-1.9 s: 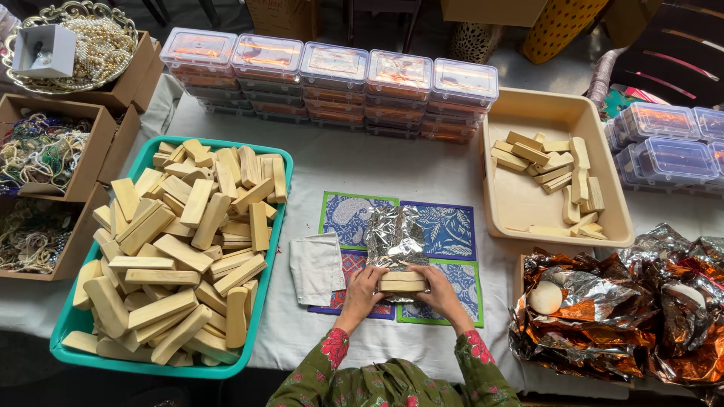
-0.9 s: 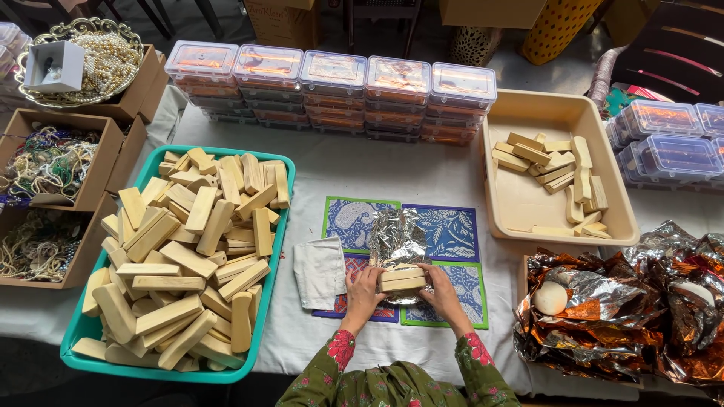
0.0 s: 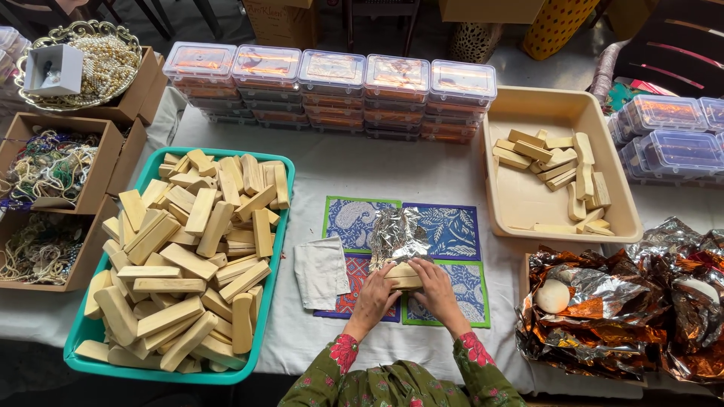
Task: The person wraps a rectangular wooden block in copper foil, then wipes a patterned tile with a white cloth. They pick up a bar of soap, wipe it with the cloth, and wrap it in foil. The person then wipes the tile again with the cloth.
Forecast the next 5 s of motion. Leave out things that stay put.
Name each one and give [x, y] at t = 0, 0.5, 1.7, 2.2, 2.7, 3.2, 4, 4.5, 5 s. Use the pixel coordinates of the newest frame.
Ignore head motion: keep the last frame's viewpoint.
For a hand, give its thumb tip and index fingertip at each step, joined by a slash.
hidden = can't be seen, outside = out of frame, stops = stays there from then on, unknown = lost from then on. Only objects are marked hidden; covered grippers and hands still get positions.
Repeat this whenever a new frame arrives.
copper and silver foil sheet: [398, 242] [399, 242] [399, 251] [399, 250] [398, 252] [398, 255] stops
left hand: [399, 293]/[396, 281] [393, 290]/[393, 272] [401, 289]/[403, 273] [401, 286]/[402, 264] [396, 290]/[400, 261] [394, 289]/[398, 264] [397, 293]/[389, 272] [388, 292]/[395, 263] [391, 283]/[391, 263]
right hand: [414, 294]/[410, 259] [414, 290]/[410, 266] [415, 275]/[416, 274] [406, 287]/[409, 262] [416, 284]/[407, 259] [415, 285]/[407, 263] [413, 293]/[412, 269] [412, 292]/[411, 266] [409, 279]/[411, 262]

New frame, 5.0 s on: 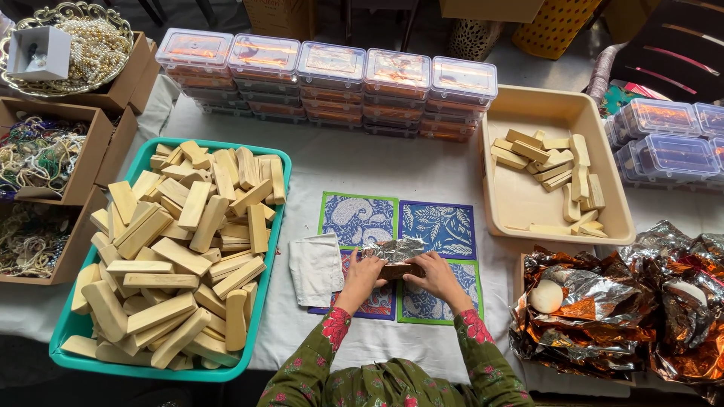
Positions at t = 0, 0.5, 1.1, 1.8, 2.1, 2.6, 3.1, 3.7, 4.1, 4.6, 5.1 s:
copper and silver foil sheet: [394, 258] [394, 262] [395, 266] [390, 269] [389, 270] [403, 272] [399, 264] [401, 270] [387, 284] [388, 280] [398, 283]
left hand: [384, 282]/[385, 261] [386, 286]/[383, 267] [388, 286]/[388, 266] [381, 269]/[379, 259] [384, 285]/[376, 261] [394, 282]/[398, 283] [390, 277]/[398, 281] [388, 287]/[381, 281] [386, 300]/[387, 271] [383, 285]/[385, 278] [397, 295]/[398, 275]
right hand: [403, 278]/[406, 261] [410, 284]/[409, 262] [407, 286]/[409, 264] [404, 269]/[404, 258] [402, 267]/[406, 254] [416, 267]/[404, 264] [404, 272]/[399, 262] [406, 278]/[404, 267] [406, 296]/[396, 274] [403, 289]/[400, 277] [407, 286]/[402, 279]

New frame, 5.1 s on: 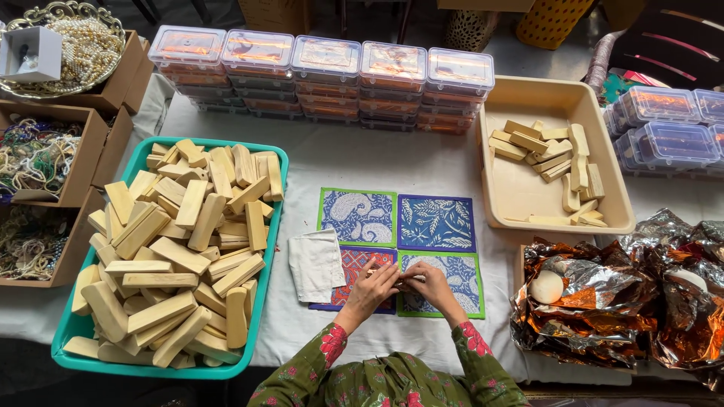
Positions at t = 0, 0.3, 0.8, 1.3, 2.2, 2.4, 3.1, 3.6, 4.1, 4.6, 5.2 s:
copper and silver foil sheet: [397, 278] [396, 281] [394, 279] [396, 272] [407, 267] [405, 267] [376, 239] [382, 239] [366, 230] [333, 201] [322, 199]
left hand: [396, 289]/[397, 270] [397, 288]/[394, 278] [392, 288]/[393, 279] [380, 284]/[394, 269] [390, 277]/[397, 257] [385, 277]/[393, 253] [365, 258]/[358, 237] [373, 259]/[371, 247] [347, 237]/[349, 239] [312, 211]/[312, 216] [300, 212]/[300, 217]
right hand: [406, 280]/[402, 273] [406, 277]/[405, 270] [404, 290]/[401, 276] [404, 276]/[402, 265] [416, 280]/[414, 255] [416, 280]/[415, 255] [416, 279]/[433, 254] [402, 232]/[405, 211] [386, 214]/[385, 215] [345, 183]/[347, 189] [334, 181]/[346, 177]

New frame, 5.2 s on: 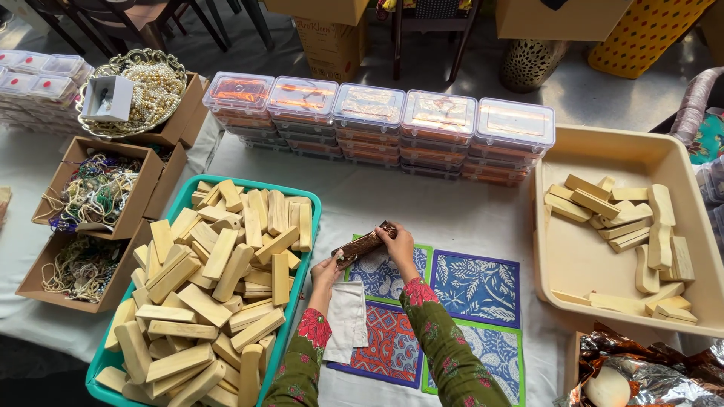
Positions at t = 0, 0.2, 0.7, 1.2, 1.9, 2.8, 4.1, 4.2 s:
white cloth: [346, 320] [346, 320] [339, 304] [383, 327] [437, 338] [442, 340] [436, 327] [436, 328]
left hand: [340, 252]/[341, 256] [325, 261]/[329, 264] [361, 325]/[351, 307] [376, 312]/[382, 314] [430, 337]/[430, 322] [417, 333]/[420, 324] [441, 359]/[436, 320] [442, 361]/[436, 321]
right hand: [376, 227]/[390, 222] [393, 225]/[410, 214] [441, 320]/[460, 297] [432, 333]/[451, 306] [460, 326]/[444, 320] [451, 332]/[456, 326] [476, 325]/[479, 307] [507, 305]/[508, 291]

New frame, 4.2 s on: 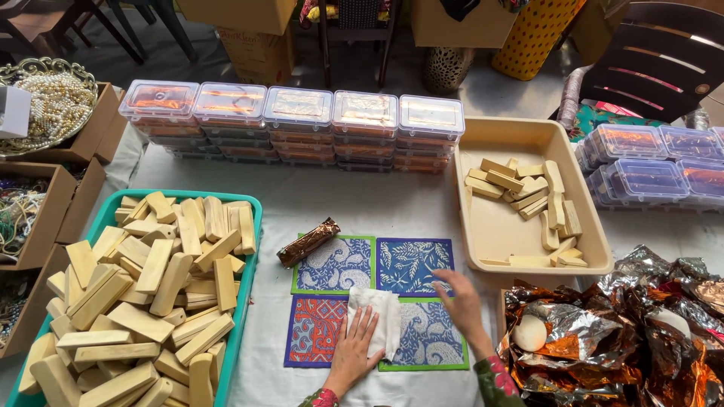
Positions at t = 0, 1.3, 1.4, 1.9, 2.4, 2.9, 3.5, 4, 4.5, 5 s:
white cloth: [376, 318] [374, 311] [375, 310] [375, 312] [373, 313] [376, 309] [375, 308] [324, 330] [370, 337] [377, 324]
pale wooden block: hidden [484, 222] [498, 221] [516, 247] [526, 218] [533, 234] [417, 299] [379, 307] [360, 303] [360, 303]
pale wooden block: hidden hidden hidden hidden hidden [547, 245] [432, 296] [395, 298] [399, 286] [399, 286]
left hand: [385, 349]/[376, 312] [384, 338]/[375, 302] [384, 335]/[375, 300] [386, 335]/[377, 301] [385, 338]/[376, 303] [388, 337]/[379, 307] [358, 314]/[358, 318] [291, 317]/[294, 324] [371, 345]/[363, 322] [357, 343]/[355, 341]
right hand: [435, 284]/[435, 272] [481, 225]/[494, 214] [491, 225]/[502, 214] [521, 254]/[512, 239] [518, 222]/[531, 213] [553, 236]/[552, 235] [426, 285]/[423, 286] [388, 306]/[399, 284] [371, 338]/[362, 318] [396, 324]/[396, 315]

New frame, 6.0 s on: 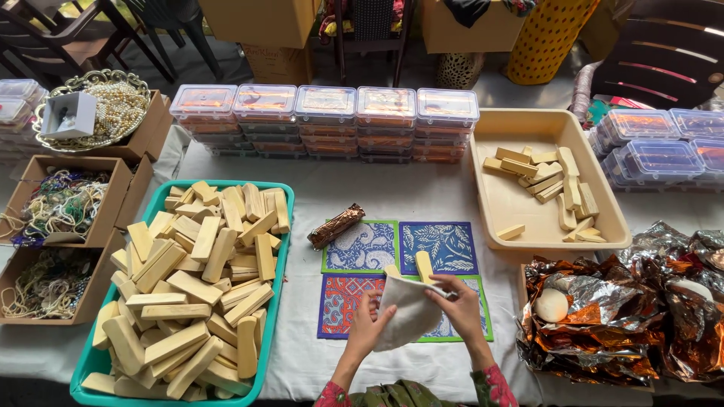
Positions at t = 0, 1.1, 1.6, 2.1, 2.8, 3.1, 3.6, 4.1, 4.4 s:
white cloth: [407, 312] [393, 307] [420, 301] [432, 305] [416, 284] [398, 300] [441, 288] [410, 297] [415, 294]
pale wooden block: [393, 272] [399, 295] [424, 278] [420, 288] [422, 303] [385, 269] [431, 298] [412, 276] [394, 284]
left hand: [397, 310]/[390, 301] [375, 329]/[362, 301] [424, 309]/[405, 276] [414, 286]/[411, 270] [421, 313]/[411, 305] [393, 303]/[382, 279] [413, 305]/[412, 289] [414, 308]/[402, 277] [404, 292]/[369, 260]
right hand: [427, 293]/[431, 275] [409, 290]/[398, 286] [436, 286]/[418, 279] [438, 286]/[426, 293] [433, 273]/[427, 267] [402, 281]/[396, 271] [451, 271]/[443, 267] [423, 282]/[417, 272] [418, 283]/[411, 279]

